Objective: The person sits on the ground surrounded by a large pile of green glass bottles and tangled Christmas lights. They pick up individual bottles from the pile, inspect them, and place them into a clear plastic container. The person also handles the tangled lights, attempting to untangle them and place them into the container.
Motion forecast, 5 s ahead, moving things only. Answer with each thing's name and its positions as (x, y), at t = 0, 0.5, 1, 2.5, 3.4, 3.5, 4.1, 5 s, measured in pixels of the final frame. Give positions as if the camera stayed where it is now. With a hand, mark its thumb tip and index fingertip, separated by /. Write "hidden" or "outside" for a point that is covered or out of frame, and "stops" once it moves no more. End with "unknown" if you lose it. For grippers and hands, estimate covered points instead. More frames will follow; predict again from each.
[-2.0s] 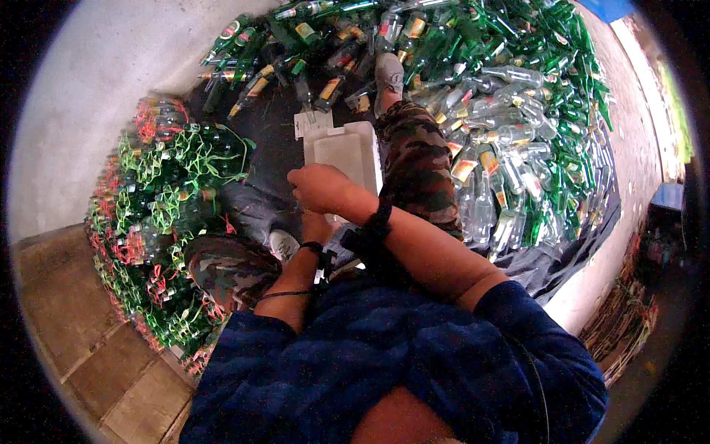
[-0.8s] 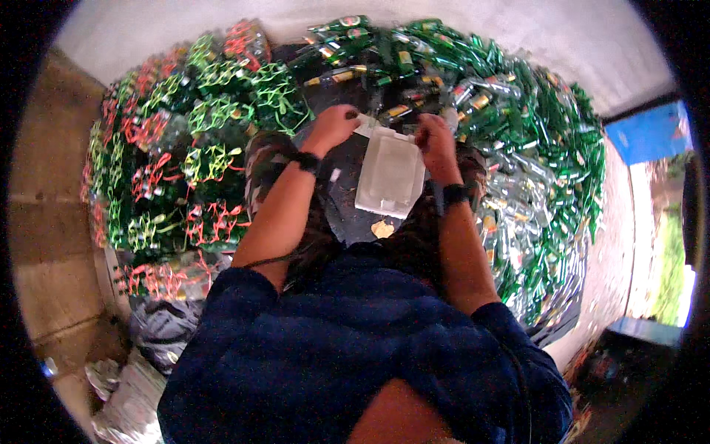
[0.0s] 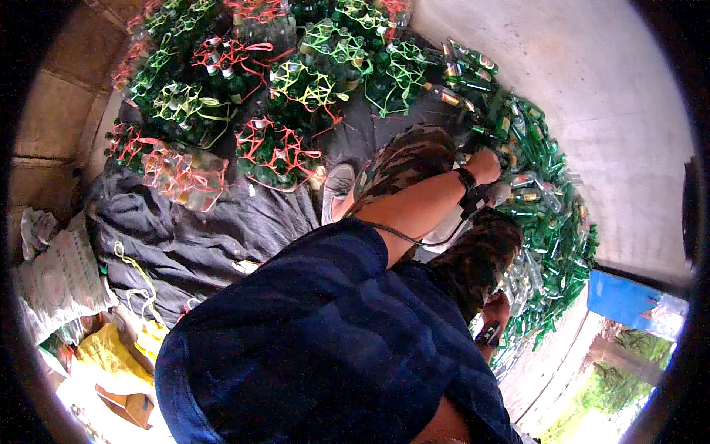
small wooden folding stool: hidden hidden hidden hidden (363, 267) (363, 267) (385, 297) hidden
left hand: (493, 170)/(491, 172) (495, 181)/(491, 180) (493, 196)/(490, 195) (267, 249)/(267, 244) (280, 290)/(277, 286) (281, 292)/(277, 287) (307, 292)/(304, 285) (527, 210)/(528, 204)
right hand: (500, 292)/(500, 296) (482, 319)/(476, 313) (458, 339)/(453, 333) (409, 323)/(403, 320) (424, 325)/(419, 325) (424, 328)/(419, 327) (436, 332)/(432, 333) (445, 321)/(444, 323)

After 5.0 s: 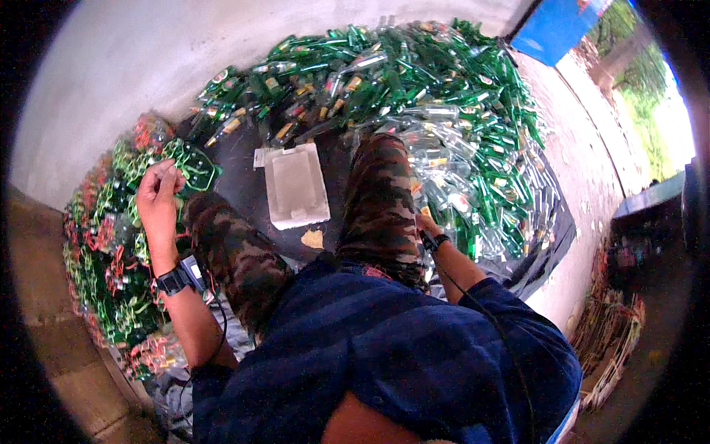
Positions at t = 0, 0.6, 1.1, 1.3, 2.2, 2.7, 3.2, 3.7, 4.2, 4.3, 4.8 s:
clear glass bottle: hidden hidden hidden hidden hidden hidden (334, 68) (260, 137) (276, 173) (278, 176) (287, 187)
left hand: (173, 169)/(175, 162) (261, 129)/(262, 122) (271, 140)/(273, 131) (266, 145)/(269, 136) (269, 150)/(269, 143) (275, 145)/(277, 138) (271, 108)/(270, 98) (266, 107)/(258, 106) (280, 153)/(278, 148) (279, 160)/(279, 154) (293, 176)/(291, 168)
right hand: (408, 219)/(411, 221) (403, 247)/(401, 249) (403, 238)/(394, 243) (399, 240)/(393, 243) (404, 232)/(422, 232) (417, 184)/(431, 184) (333, 84)/(346, 71) (269, 154)/(273, 132) (293, 175)/(290, 161) (293, 172)/(291, 159) (297, 182)/(294, 172)

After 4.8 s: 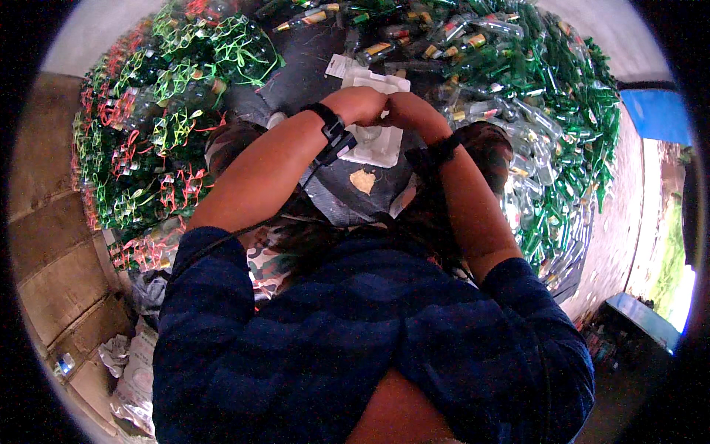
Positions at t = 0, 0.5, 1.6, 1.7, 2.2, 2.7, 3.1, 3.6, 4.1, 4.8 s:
left hand: (383, 122)/(382, 109) (372, 133)/(371, 118) (377, 31)/(386, 21) (376, 29)/(384, 17) (368, 23)/(368, 10) (325, 10)/outside (327, 33)/(327, 25) (297, 48)/(299, 41) (309, 50)/(309, 43) (333, 58)/(330, 51)
right hand: (381, 126)/(380, 111) (381, 119)/(378, 109) (381, 117)/(377, 107) (382, 117)/(378, 107) (390, 103)/(389, 95) (434, 74)/(430, 73) (518, 159)/(513, 159) (450, 213)/(447, 212) (430, 229)/(431, 229) (420, 221)/(421, 217)

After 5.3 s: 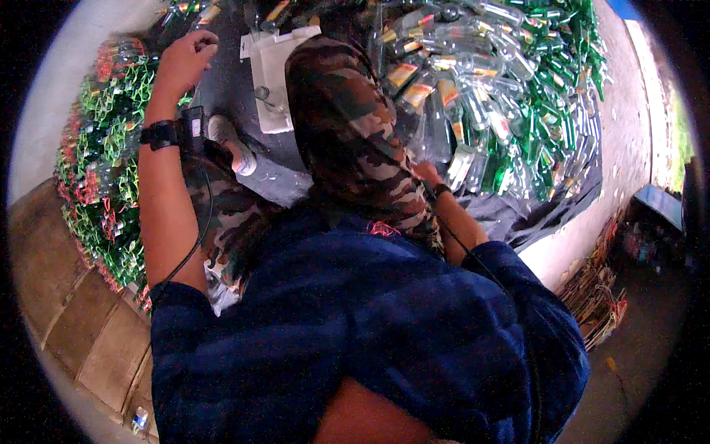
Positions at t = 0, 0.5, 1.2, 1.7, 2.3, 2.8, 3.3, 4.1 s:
clear glass bottle: (418, 147) (428, 110) (217, 18) (234, 43) (252, 68) (266, 70) stops
left hand: (213, 49)/(213, 42) (221, 7)/outside outside (215, 5)/(204, 9) (251, 49)/(245, 37) (264, 56)/(258, 43) (269, 66)/(264, 58) (265, 65)/(263, 46)
right hand: (404, 169)/(399, 168) (425, 132)/(426, 121) (248, 39)/(252, 1) (265, 51)/(260, 23) (265, 40)/(261, 24) (267, 38)/(268, 25) (268, 39)/(269, 24) (266, 41)/(268, 30)

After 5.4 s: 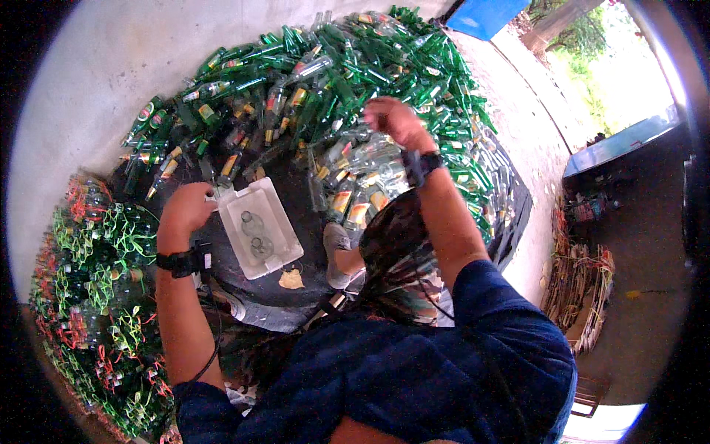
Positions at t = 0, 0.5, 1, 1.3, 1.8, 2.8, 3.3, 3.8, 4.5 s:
clear glass bottle: hidden hidden hidden hidden (392, 157) (317, 95) (297, 133) (303, 147) (292, 154)
left hand: (211, 204)/(208, 193) (205, 218)/(202, 200) (209, 217)/(207, 199) (212, 218)/(210, 200) (213, 213)/(210, 196) (216, 198)/(213, 185) (209, 195)/(206, 184) (192, 198)/(184, 192) (203, 185)/(199, 188)
right hand: (370, 108)/(369, 111) (405, 139)/(407, 143) (396, 139)/(397, 143) (397, 139)/(392, 144) (406, 144)/(410, 148) (346, 89)/(340, 84) (314, 102)/(308, 99) (309, 107)/(306, 104) (307, 120)/(293, 116)

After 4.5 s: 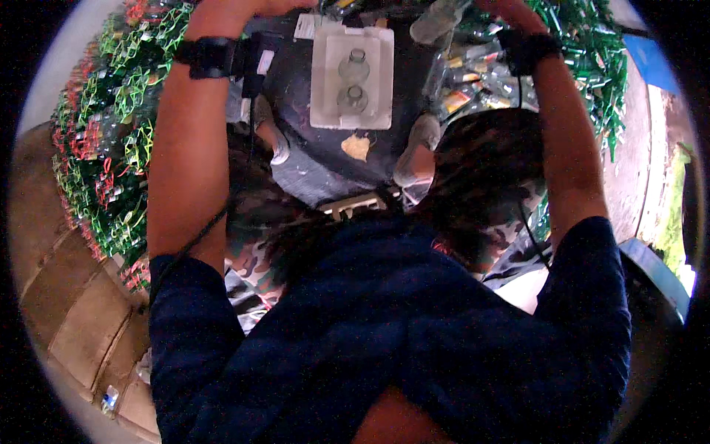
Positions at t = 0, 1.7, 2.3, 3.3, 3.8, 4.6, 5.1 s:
clear glass bottle: (438, 20) (367, 33) (367, 32) (356, 41) (351, 44) (358, 43) (357, 40)
right hand: outside (378, 12)/(380, 10) (379, 11)/(386, 12) (365, 23)/(367, 19) (357, 25)/(365, 27) (350, 34)/(360, 31) (359, 34)/(371, 35)

